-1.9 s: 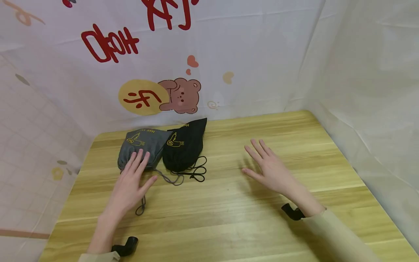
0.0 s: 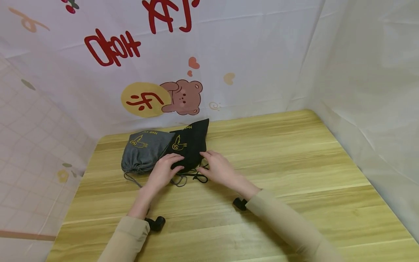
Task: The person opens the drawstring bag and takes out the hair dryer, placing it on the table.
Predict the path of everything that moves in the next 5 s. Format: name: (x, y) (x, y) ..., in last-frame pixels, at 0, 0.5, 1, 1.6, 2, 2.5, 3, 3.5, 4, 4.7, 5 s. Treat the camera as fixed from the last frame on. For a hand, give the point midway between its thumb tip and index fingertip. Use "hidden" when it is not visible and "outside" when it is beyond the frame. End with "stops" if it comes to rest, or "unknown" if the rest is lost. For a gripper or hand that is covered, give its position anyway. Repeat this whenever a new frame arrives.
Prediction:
black drawstring bag: (189, 144) (190, 145) (192, 145) (206, 146) (217, 148) (219, 150) (219, 149) (219, 148) stops
left hand: (184, 163) (187, 163) (193, 162) (210, 163) (222, 166) (223, 169) (225, 168) (225, 166) stops
right hand: (198, 161) (195, 161) (203, 162) (220, 164) (233, 167) (235, 170) (232, 172) (233, 168) (231, 170) (234, 171) (235, 171)

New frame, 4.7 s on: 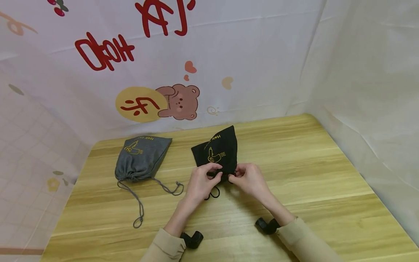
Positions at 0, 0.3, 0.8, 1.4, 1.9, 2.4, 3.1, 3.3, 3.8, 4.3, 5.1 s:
left hand: (223, 172) (221, 171) (222, 171) (215, 165) (220, 169) (220, 169) (219, 165) (224, 170) (212, 165) (208, 162) (222, 169)
right hand: (232, 179) (233, 179) (229, 176) (235, 175) (232, 180) (236, 178) (235, 177) (236, 176) (241, 173) stops

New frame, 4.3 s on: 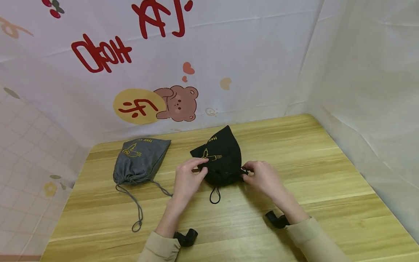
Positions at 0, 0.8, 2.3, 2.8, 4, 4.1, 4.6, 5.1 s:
left hand: (208, 164) (222, 170) (211, 162) (203, 162) (199, 161) (202, 162) (211, 167) (207, 162)

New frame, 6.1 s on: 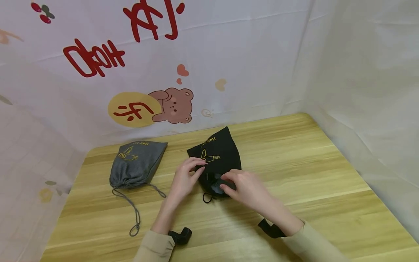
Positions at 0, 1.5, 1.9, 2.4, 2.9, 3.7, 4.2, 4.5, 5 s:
black drawstring bag: (217, 158) (215, 156) (215, 155) (215, 155) (214, 155) (213, 153) stops
left hand: (207, 166) (206, 159) (204, 157) (201, 159) (204, 163) (200, 159) (203, 159) stops
right hand: (223, 185) (225, 163) (223, 165) (220, 165) (221, 164) (220, 161) (220, 159) (219, 154) (219, 150)

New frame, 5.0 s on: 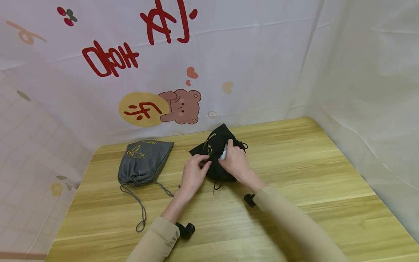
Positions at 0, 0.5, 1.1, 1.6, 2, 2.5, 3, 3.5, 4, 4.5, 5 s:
black drawstring bag: (218, 151) (220, 153) (219, 155) (220, 155) (220, 154) (221, 154) (224, 154) (224, 153) (225, 149) stops
white folding hair dryer: (224, 154) (230, 158) (232, 162) (233, 163) (233, 165) (233, 166) (237, 166) stops
left hand: (211, 161) (210, 161) (210, 171) (208, 169) (208, 167) (207, 167) (217, 164) (215, 160) (218, 155) stops
right hand: (225, 151) (230, 157) (228, 168) (221, 178) (219, 181) (221, 180) (228, 179) (235, 186) (239, 180) (231, 178) (230, 181)

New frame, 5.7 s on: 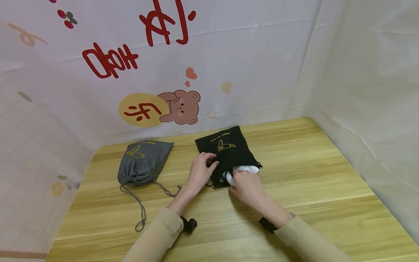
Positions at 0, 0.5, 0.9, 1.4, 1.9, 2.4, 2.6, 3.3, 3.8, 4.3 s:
black drawstring bag: (227, 151) (226, 152) (226, 151) (227, 150) (228, 149) (227, 148) (227, 148) (227, 147) (230, 148) (241, 147)
white folding hair dryer: (242, 171) (241, 173) (241, 173) (244, 172) (244, 170) (245, 170) (246, 171) (246, 168) (251, 173) (260, 176)
left hand: (219, 160) (220, 165) (219, 162) (219, 157) (221, 156) (220, 154) (220, 153) (221, 152) (224, 152) (237, 149)
right hand: (235, 186) (233, 185) (236, 186) (246, 187) (242, 186) (245, 187) (246, 184) (248, 185) (257, 188) (267, 194)

